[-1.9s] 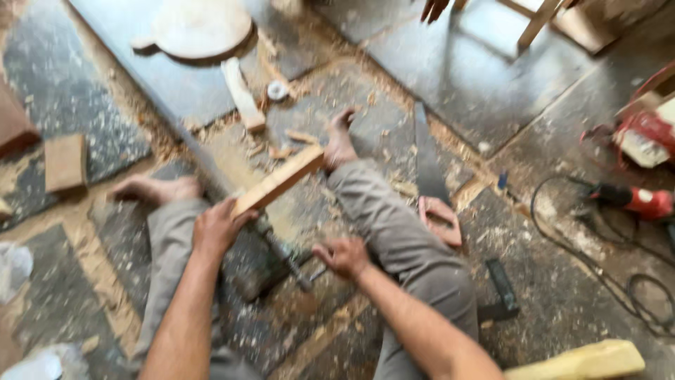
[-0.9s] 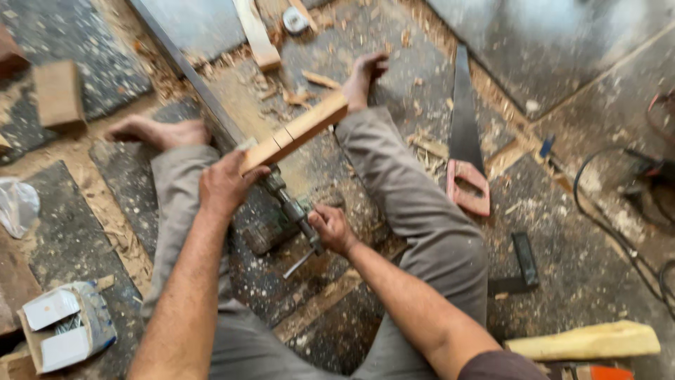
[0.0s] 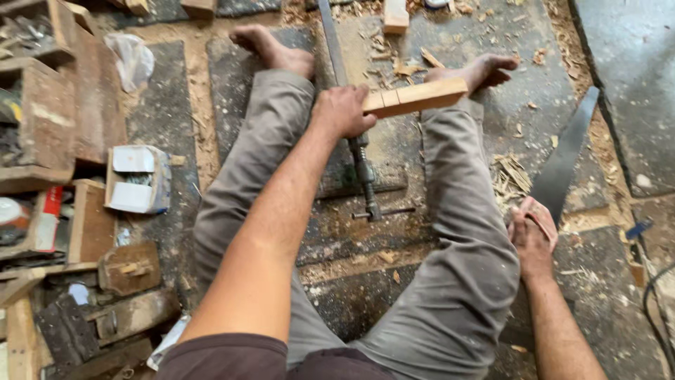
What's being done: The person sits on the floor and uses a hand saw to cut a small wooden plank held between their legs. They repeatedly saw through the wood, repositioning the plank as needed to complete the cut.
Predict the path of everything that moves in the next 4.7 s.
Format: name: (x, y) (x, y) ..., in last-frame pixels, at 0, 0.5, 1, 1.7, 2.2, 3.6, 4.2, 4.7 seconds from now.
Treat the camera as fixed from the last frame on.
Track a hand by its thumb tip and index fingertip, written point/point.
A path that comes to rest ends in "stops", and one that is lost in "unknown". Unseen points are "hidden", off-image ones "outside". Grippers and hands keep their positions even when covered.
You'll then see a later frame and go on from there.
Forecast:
hand saw with pink handle: (556, 177) (585, 166) (411, 157) (394, 66) (415, 153) (409, 73) (577, 212) (554, 193)
wooden plank with two cut lines: (409, 98) (406, 99) (411, 99) (416, 95) (416, 98) (409, 100) (385, 104) (385, 104)
left hand: (371, 120)/(360, 97) (364, 134)/(351, 101) (374, 129)/(351, 102) (376, 125)/(355, 99) (377, 127)/(354, 101) (374, 130)/(349, 105) (373, 165)/(355, 139) (331, 206)/(318, 217)
right hand: (502, 228)/(514, 208) (565, 300)/(572, 251) (438, 237)/(437, 210) (418, 133)/(410, 146) (446, 236)/(436, 241) (436, 147)/(432, 149) (536, 263)/(564, 242) (509, 240)/(524, 222)

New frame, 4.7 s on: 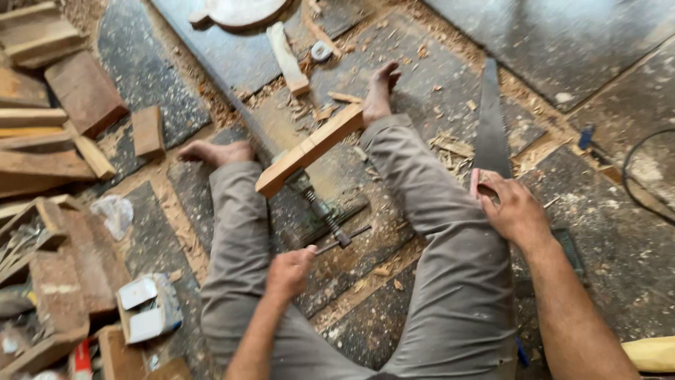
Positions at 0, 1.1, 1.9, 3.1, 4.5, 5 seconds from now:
wooden plank with two cut lines: (310, 149) (315, 153) (551, 164) (573, 185) stops
pale curved wooden plank: (287, 59) (287, 59) (287, 59) hidden (325, 136) (314, 147)
metal bar clamp screw with handle: (341, 236) (337, 238) (329, 229) stops
left hand: (313, 249)/(309, 264) (281, 189)/(269, 173) (350, 246)/(339, 209) (260, 235)/(260, 228) (249, 169)/(268, 166) (261, 173)/(273, 175)
right hand: (480, 200)/(485, 179) (374, 220)/(368, 215) (541, 220)/(571, 197) (313, 85)/(322, 88) (370, 119)/(356, 101) (363, 116)/(345, 108)

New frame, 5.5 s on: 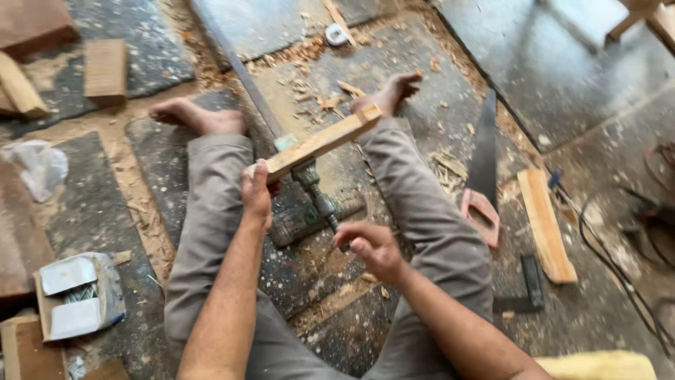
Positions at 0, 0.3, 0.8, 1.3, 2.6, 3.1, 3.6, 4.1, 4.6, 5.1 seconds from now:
metal bar clamp screw with handle: (341, 239) (345, 244) (351, 242) (336, 235) (344, 249) (326, 242) (328, 242) (326, 225) (341, 239) (341, 239)
left hand: (259, 162)/(267, 167) (274, 162)/(276, 166) (274, 160)/(277, 166) (260, 162)/(261, 168) (259, 166)/(267, 173) (267, 225)/(283, 221) (303, 228)/(315, 245) (355, 230)/(349, 251) (264, 122)/(261, 123) (288, 157)/(264, 146)
right hand: (359, 241)/(342, 236) (306, 284)/(307, 276) (348, 209)/(352, 201) (334, 237)/(348, 231) (349, 208)/(341, 214) (335, 203)/(324, 209) (320, 206)/(321, 231) (321, 213)/(323, 237) (470, 222)/(477, 218) (468, 244)/(469, 223)

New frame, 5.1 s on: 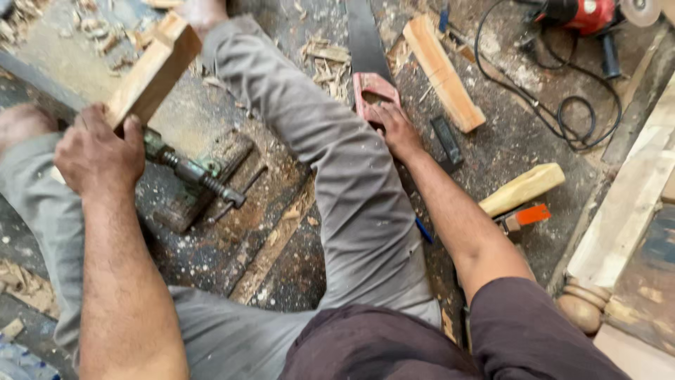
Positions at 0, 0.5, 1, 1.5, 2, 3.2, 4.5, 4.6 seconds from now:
wooden plank with two cut lines: (443, 72) (438, 64) (188, 25) (80, 51) (77, 49) (64, 51) (444, 70) (445, 71)
left hand: (134, 122)/(95, 122) (92, 101)/(78, 91) (89, 102)/(93, 105) (41, 109)/(45, 90) (30, 184)/(64, 150) (145, 124)/(100, 102) (136, 139)/(84, 114) (137, 138)/(86, 113)
right hand: (383, 122)/(376, 101) (444, 111)/(471, 96) (261, 103)/(266, 32) (203, 102)/(162, 43) (206, 88)/(161, 49) (171, 102)/(134, 67) (446, 112)/(474, 90) (448, 109)/(470, 97)

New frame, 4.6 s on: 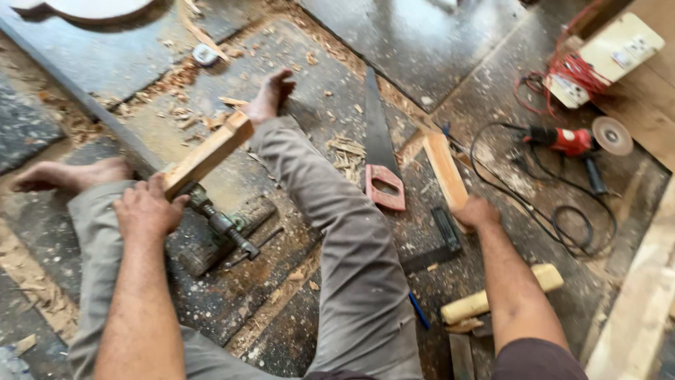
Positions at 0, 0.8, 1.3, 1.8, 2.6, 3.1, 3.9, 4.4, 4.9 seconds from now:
hand saw with pink handle: (380, 146) (372, 128) (384, 142) (265, 183) (249, 181) (233, 194) (282, 224) (240, 203) (186, 145)
left hand: (187, 197)/(156, 174) (202, 191)/(172, 169) (197, 192)/(166, 168) (199, 188)/(167, 164) (182, 150)/(180, 157) (192, 151)/(180, 158) (197, 153)/(187, 158) (195, 203)/(168, 180) (180, 196)/(166, 183)
right hand: (451, 206)/(472, 197) (367, 168)/(365, 151) (382, 191)/(390, 161) (343, 229)/(333, 201) (311, 222)/(305, 218) (291, 237)/(284, 227) (352, 276)/(341, 278) (296, 251)/(292, 242) (234, 175)/(236, 180)

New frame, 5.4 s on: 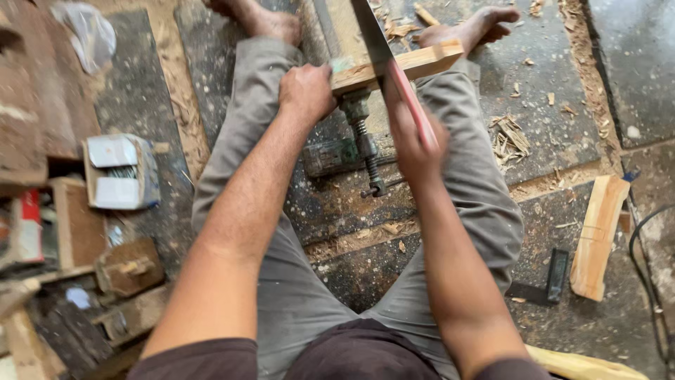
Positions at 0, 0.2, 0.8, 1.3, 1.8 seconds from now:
hand saw with pink handle: (382, 58) (376, 55) (367, 28) (386, 71) (431, 215)
right hand: (405, 118)/(400, 121) (387, 119)/(387, 99) (383, 79)/(379, 93) (395, 123)/(397, 109) (460, 282)/(454, 271)

